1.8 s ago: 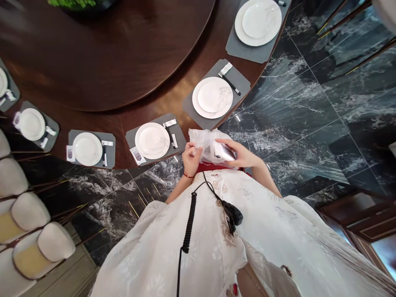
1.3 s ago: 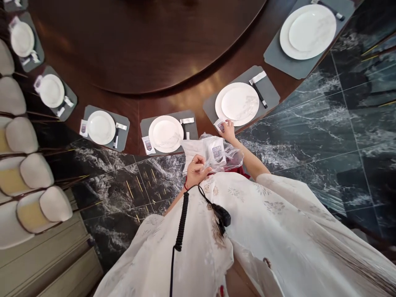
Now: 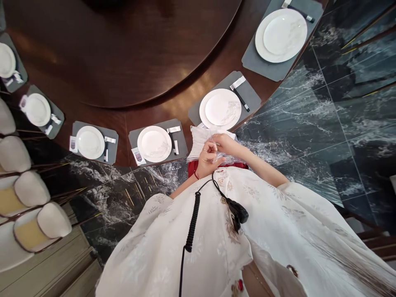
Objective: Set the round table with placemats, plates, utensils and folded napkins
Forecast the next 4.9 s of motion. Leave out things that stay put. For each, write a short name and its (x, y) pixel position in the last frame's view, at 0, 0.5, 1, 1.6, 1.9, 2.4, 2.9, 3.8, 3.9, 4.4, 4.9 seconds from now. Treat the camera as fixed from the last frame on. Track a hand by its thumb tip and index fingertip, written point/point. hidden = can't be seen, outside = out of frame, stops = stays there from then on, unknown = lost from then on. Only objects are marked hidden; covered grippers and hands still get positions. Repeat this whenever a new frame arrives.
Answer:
clear plastic bag of packets: (209, 140) (234, 131) (239, 136) (227, 135) (231, 131) (244, 121) (268, 113) (243, 115) (243, 114) (246, 110) (274, 83)
white and purple wipe packet: hidden hidden hidden hidden hidden hidden (310, 105) (233, 101) (234, 99) (239, 91) (239, 91)
slim white paper sachet: hidden hidden (277, 78) (243, 105) (239, 101) stops
left hand: (225, 158)/(210, 163) (251, 142)/(232, 151) (240, 144)/(226, 158) (229, 141)/(219, 156) (232, 136)/(221, 152) (262, 118)/(246, 137) (262, 119)/(247, 138) (244, 125)/(232, 147) (244, 124)/(233, 146) (278, 100)/(260, 126) (325, 52)/(297, 93)
right hand: (209, 145)/(208, 149) (220, 128)/(218, 129) (247, 99)/(248, 102) (243, 118)/(239, 113) (243, 110)/(240, 108) (245, 125)/(242, 124) (309, 116)/(283, 106) (240, 110)/(235, 103) (239, 107)/(236, 99) (236, 110)/(234, 116) (247, 91)/(251, 94)

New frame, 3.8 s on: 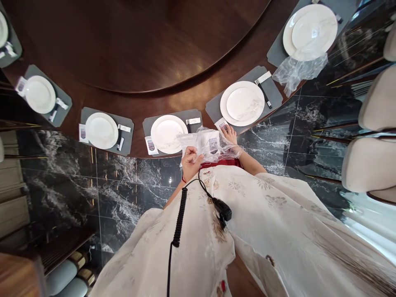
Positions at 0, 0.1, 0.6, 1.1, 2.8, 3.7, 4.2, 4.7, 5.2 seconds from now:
clear plastic bag of packets: (208, 146) (209, 146) (214, 143) (241, 135) (259, 126) (244, 119) (291, 99) (335, 82) (329, 82)
crumpled empty plastic bag: (299, 70) (299, 70) (299, 70) (299, 70) hidden outside stops
white and purple wipe packet: hidden hidden hidden hidden hidden hidden hidden (332, 89) (301, 70)
left hand: (203, 154)/(192, 164) (203, 154)/(192, 164) (230, 150)/(216, 159) (266, 137)/(247, 150) (259, 134)/(249, 152) (263, 117)/(249, 135) (331, 91)/(303, 113) (363, 71)/(325, 95) (329, 88)/(307, 114)
right hand: (222, 135)/(222, 128) (223, 133)/(224, 125) (210, 138)/(208, 141) (226, 128)/(229, 132) unknown

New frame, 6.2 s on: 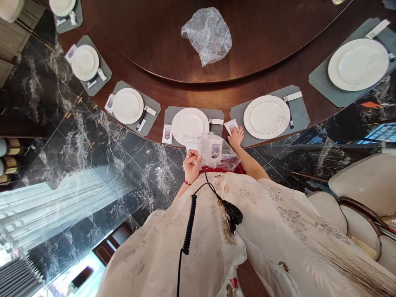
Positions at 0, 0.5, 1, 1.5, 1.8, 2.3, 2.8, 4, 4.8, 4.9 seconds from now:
clear plastic bag of packets: (212, 152) (226, 149) (269, 151) (305, 148) (302, 140) (288, 129) (289, 132) (386, 111) outside outside
white and purple wipe packet: (231, 127) (237, 132) (240, 131) stops
white and purple wipe packet: hidden hidden hidden hidden hidden hidden hidden outside (291, 102) (294, 101)
slim white paper sachet: hidden hidden hidden hidden (293, 149) (274, 118) (269, 123) (293, 113) stops
left hand: (201, 155)/(196, 167) (222, 152)/(210, 162) (302, 173)/(271, 171) (352, 176)/(310, 174) (341, 158)/(303, 163) (290, 135)/(270, 150) (288, 134)/(268, 149) (383, 109)/(345, 130) outside/(373, 126) outside/(370, 122)
right hand: (231, 137)/(234, 130) (239, 135)/(243, 130) (262, 145)/(256, 143) (294, 148)/(292, 144) (303, 141)/(301, 142) (278, 122)/(277, 123) (275, 121)/(272, 117) outside (296, 107)/(293, 101) (299, 103)/(295, 99)

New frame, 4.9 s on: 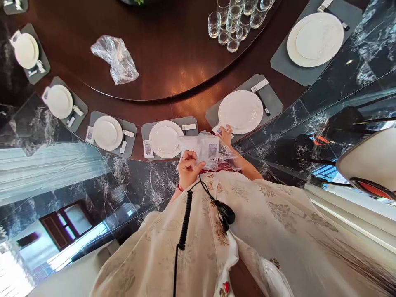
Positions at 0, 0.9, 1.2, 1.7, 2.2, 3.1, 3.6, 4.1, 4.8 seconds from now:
clear plastic bag of packets: (208, 152) (229, 138) (251, 131) (273, 126) (291, 119) (265, 133) (262, 126) (316, 98) (386, 76)
slim white paper sachet: hidden hidden hidden hidden (277, 101) (253, 108) (264, 103) stops
left hand: (205, 161)/(192, 172) (262, 150)/(240, 158) (296, 142)/(263, 151) (323, 132)/(286, 144) (294, 121)/(271, 140) (264, 140)/(250, 157) (284, 121)/(259, 139) (347, 91)/(309, 111) outside/(372, 113)
right hand: (218, 133)/(220, 128) (234, 139)/(234, 138) (251, 127)/(250, 127) (262, 118)/(265, 122) (290, 93)/(289, 95) (257, 113)/(253, 110) (281, 117)/(274, 120) (304, 113)/(297, 97) (270, 90)/(271, 84)

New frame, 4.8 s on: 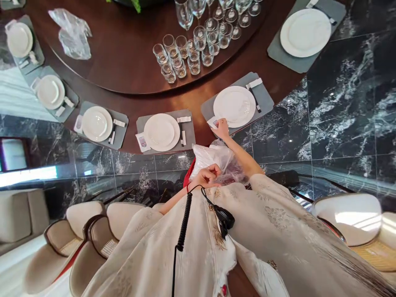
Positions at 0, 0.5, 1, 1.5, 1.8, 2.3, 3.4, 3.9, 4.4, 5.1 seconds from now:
clear plastic bag of packets: (218, 162) (212, 152) (237, 147) (270, 137) (277, 136) (295, 130) (267, 112) (282, 98) (318, 85) (223, 144)
slim white paper sachet: hidden hidden hidden hidden hidden hidden (241, 114) (218, 124) (183, 140) (183, 140)
left hand: (222, 187)/(205, 183) (216, 172)/(200, 173) (249, 161)/(228, 162) (307, 154)/(273, 156) (324, 152)/(286, 156) (299, 133)/(270, 145) (272, 115)/(250, 134) (307, 93)/(280, 116) (363, 67)/(326, 94) (225, 161)/(209, 163)
right hand: (214, 128)/(217, 124) (215, 133)/(217, 128) (237, 137)/(234, 139) (261, 130)/(261, 133) (262, 129)/(263, 131) unknown

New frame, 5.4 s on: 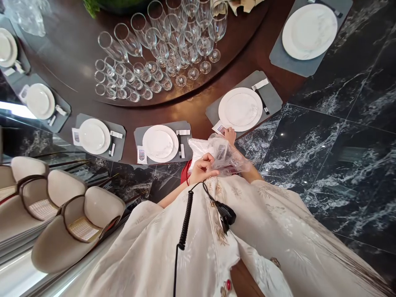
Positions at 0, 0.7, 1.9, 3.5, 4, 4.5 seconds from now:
clear plastic bag of packets: (218, 157) (215, 154) (256, 144) (359, 54) (203, 156) (206, 165)
white and purple wipe packet: hidden hidden hidden hidden (230, 158) (217, 135)
slim white paper sachet: hidden hidden (256, 108) (312, 72) stops
left hand: (220, 174)/(205, 175) (224, 171)/(209, 171) (257, 153)/(237, 165) outside/(351, 83) (199, 159)/(195, 170) (199, 174)/(197, 185)
right hand: (220, 132)/(223, 131) (217, 147)/(218, 150) (259, 111)/(257, 108) unknown

